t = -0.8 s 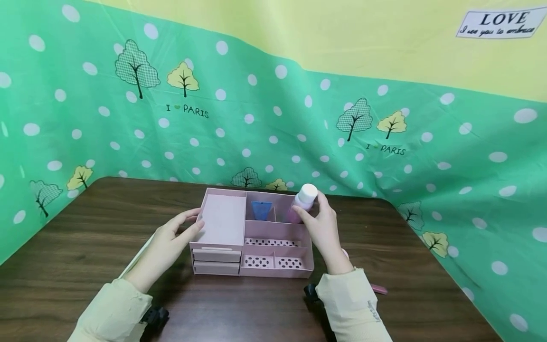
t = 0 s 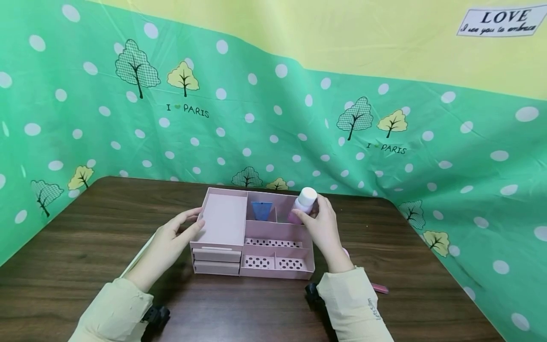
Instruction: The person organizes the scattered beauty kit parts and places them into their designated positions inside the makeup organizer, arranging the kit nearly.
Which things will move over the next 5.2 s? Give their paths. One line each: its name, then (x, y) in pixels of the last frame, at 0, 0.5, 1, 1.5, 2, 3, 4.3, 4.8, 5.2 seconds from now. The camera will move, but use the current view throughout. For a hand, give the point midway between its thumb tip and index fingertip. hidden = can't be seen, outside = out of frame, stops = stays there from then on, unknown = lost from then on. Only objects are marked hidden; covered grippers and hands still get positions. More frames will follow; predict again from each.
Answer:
right hand: (310, 205) (316, 201) (323, 202) (327, 210) (331, 226) (338, 247) (352, 256) stops

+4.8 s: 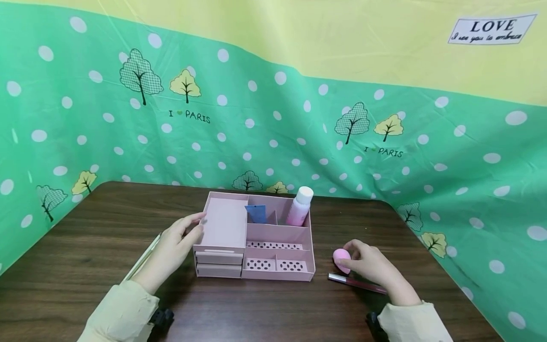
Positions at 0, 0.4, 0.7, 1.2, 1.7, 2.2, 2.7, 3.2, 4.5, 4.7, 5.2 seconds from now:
pink makeup sponge: (343, 260) (343, 258) (341, 256) (336, 251) (333, 249) (330, 248) (325, 252) (323, 254) (324, 253) (326, 252) (331, 247)
right hand: (350, 258) (350, 258) (348, 257) (343, 253) (339, 251) (336, 250) (332, 255) (330, 256) (331, 256) (334, 254) (338, 250)

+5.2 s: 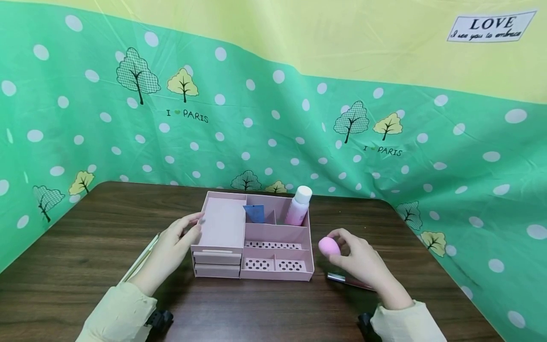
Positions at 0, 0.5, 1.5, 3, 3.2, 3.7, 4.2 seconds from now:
pink makeup sponge: (330, 247) (327, 244) (315, 240) (287, 254) (284, 256) stops
right hand: (337, 250) (335, 244) (329, 246) (296, 258) (293, 260) stops

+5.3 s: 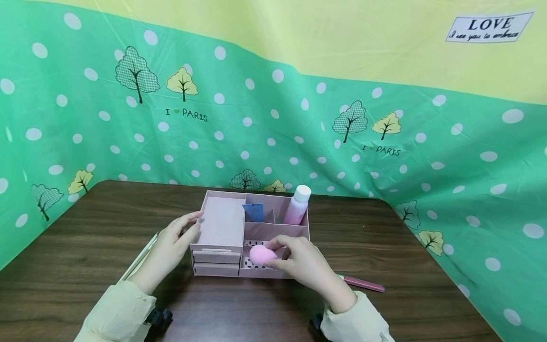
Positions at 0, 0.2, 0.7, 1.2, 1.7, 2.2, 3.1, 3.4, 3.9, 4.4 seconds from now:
right hand: (273, 259) (273, 261) (273, 261) (276, 259) (282, 257) (288, 259) (283, 267) stops

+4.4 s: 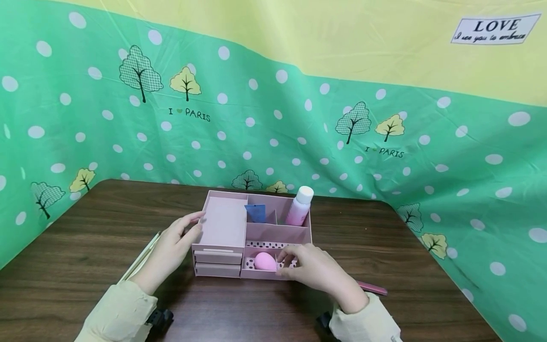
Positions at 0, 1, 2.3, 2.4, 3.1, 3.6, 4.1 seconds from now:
right hand: (285, 271) (296, 263) (332, 256) (335, 257) (354, 274) (358, 282) (361, 288)

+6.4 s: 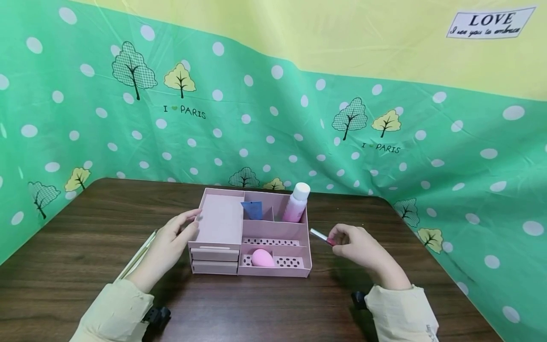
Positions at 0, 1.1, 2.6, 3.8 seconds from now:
red lip gloss tube with silver cap: (335, 244) (319, 237) (304, 241) (290, 238)
right hand: (340, 247) (326, 241) (311, 244) (297, 241)

